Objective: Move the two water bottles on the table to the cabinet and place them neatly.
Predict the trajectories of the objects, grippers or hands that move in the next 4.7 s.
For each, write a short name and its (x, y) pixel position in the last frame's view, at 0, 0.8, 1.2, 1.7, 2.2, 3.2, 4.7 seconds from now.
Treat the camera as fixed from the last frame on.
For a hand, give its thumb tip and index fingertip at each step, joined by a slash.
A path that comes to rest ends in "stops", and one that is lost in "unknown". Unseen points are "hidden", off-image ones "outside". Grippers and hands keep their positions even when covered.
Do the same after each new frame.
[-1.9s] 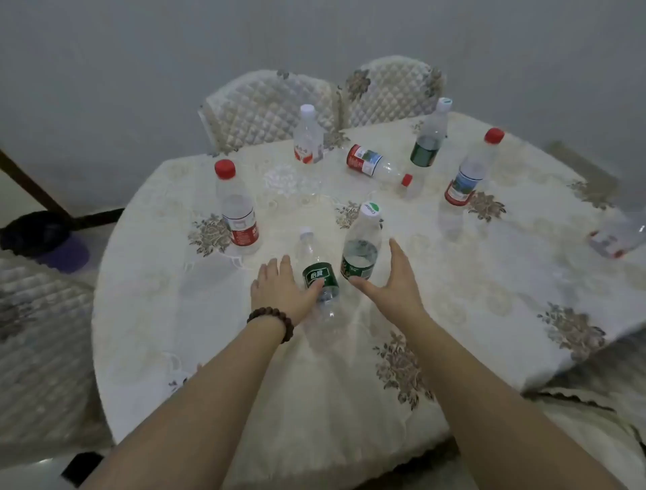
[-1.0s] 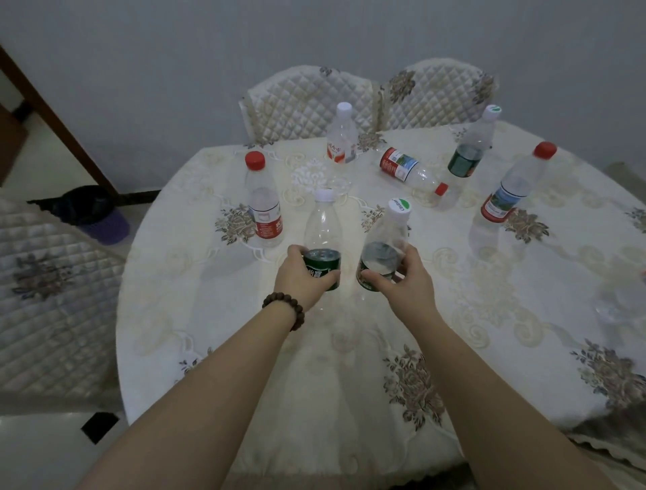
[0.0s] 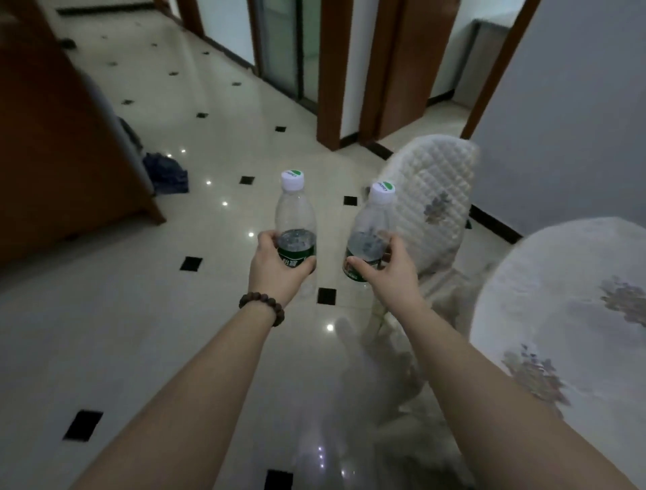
green-label water bottle with white cap: (296, 232) outside outside outside outside outside outside
green-label water bottle with white cap: (368, 240) outside outside outside outside outside outside
left hand: (316, 257)/(285, 238) outside outside outside outside outside outside
right hand: (349, 258)/(372, 235) outside outside outside outside outside outside

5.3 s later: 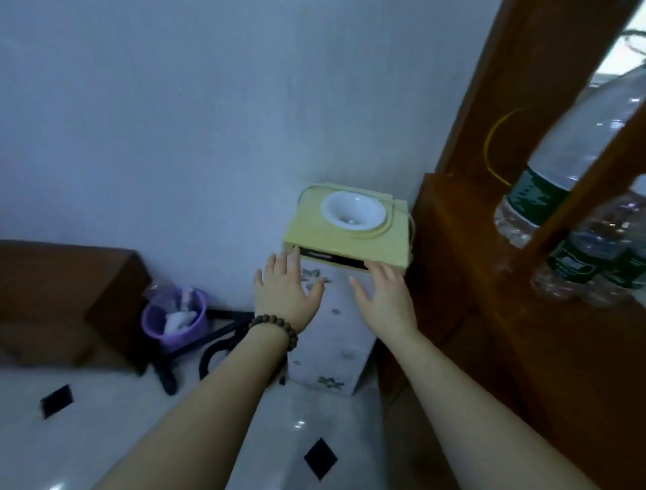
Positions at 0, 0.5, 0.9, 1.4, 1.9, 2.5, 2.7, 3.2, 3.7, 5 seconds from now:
left hand: (319, 274)/(292, 244) outside unknown
right hand: (353, 276)/(367, 263) outside unknown

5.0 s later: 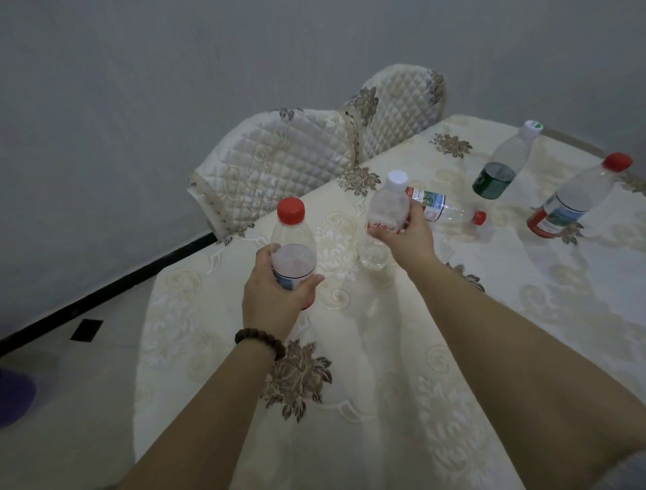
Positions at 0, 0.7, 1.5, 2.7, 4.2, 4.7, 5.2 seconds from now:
red-label water bottle with red cap: (294, 258) (426, 293) hidden hidden hidden hidden hidden
clear white-cap bottle with red and white label: (386, 219) (549, 332) hidden hidden hidden hidden hidden
left hand: (321, 275)/(284, 247) (457, 327)/(415, 277) unknown
right hand: (367, 230)/(395, 203) (517, 332)/(568, 307) unknown

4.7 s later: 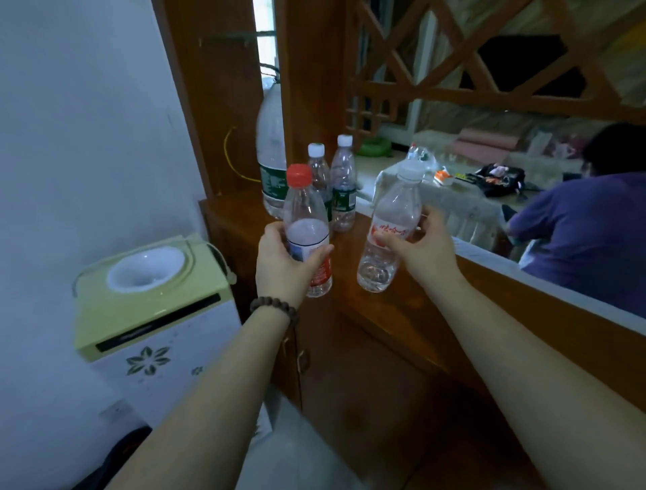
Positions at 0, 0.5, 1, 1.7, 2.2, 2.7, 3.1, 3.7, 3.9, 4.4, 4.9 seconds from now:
red-label water bottle with red cap: (307, 232) (340, 209) (344, 204) (341, 203) (342, 205) (342, 205) hidden hidden hidden hidden hidden
clear white-cap bottle with red and white label: (392, 228) (382, 201) (373, 193) (370, 192) (375, 191) (375, 191) hidden hidden hidden hidden hidden
left hand: (331, 245)/(293, 224) (354, 220)/(318, 203) (355, 217)/(327, 206) (354, 214)/(317, 204) (333, 237)/(300, 228) (225, 343)/(173, 347) outside unknown
right hand: (376, 233)/(409, 205) (370, 208)/(382, 186) (368, 200)/(375, 181) (367, 198)/(373, 175) (380, 232)/(389, 213) (259, 333)/(254, 303) outside unknown

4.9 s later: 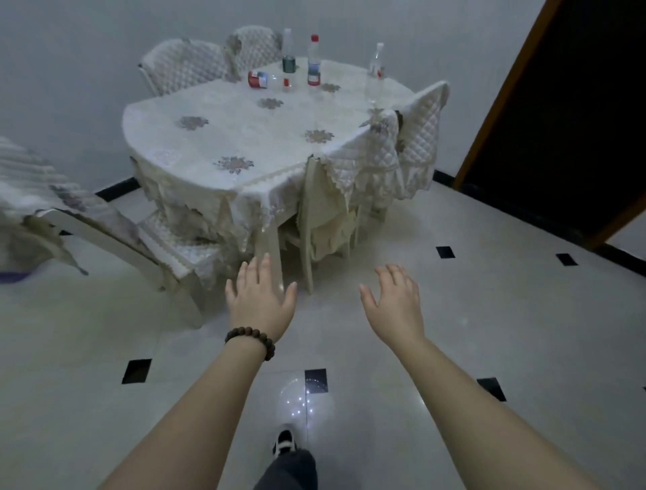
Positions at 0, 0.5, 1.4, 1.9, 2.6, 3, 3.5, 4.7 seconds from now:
red-label water bottle with red cap: (314, 64) (314, 64) (314, 64) (314, 64) (314, 64) (314, 62) (330, 47) (438, 56)
clear white-cap bottle with red and white label: (376, 70) (376, 70) (376, 70) (376, 70) (367, 64) (363, 65) (362, 62) (468, 79)
left hand: (291, 279)/(264, 252) (258, 159)/(238, 144) (321, 90)/(305, 82) (339, 78)/(323, 71) (327, 60)/(304, 56) (322, 62)/(307, 59) (338, 48)/(327, 44) (447, 59)/(437, 52)
right hand: (364, 285)/(377, 268) (314, 162)/(325, 154) (356, 82)/(360, 80) (370, 67)/(391, 57) (364, 62)/(372, 52) (360, 64)/(367, 54) (358, 59)/(366, 50) (459, 70)/(485, 64)

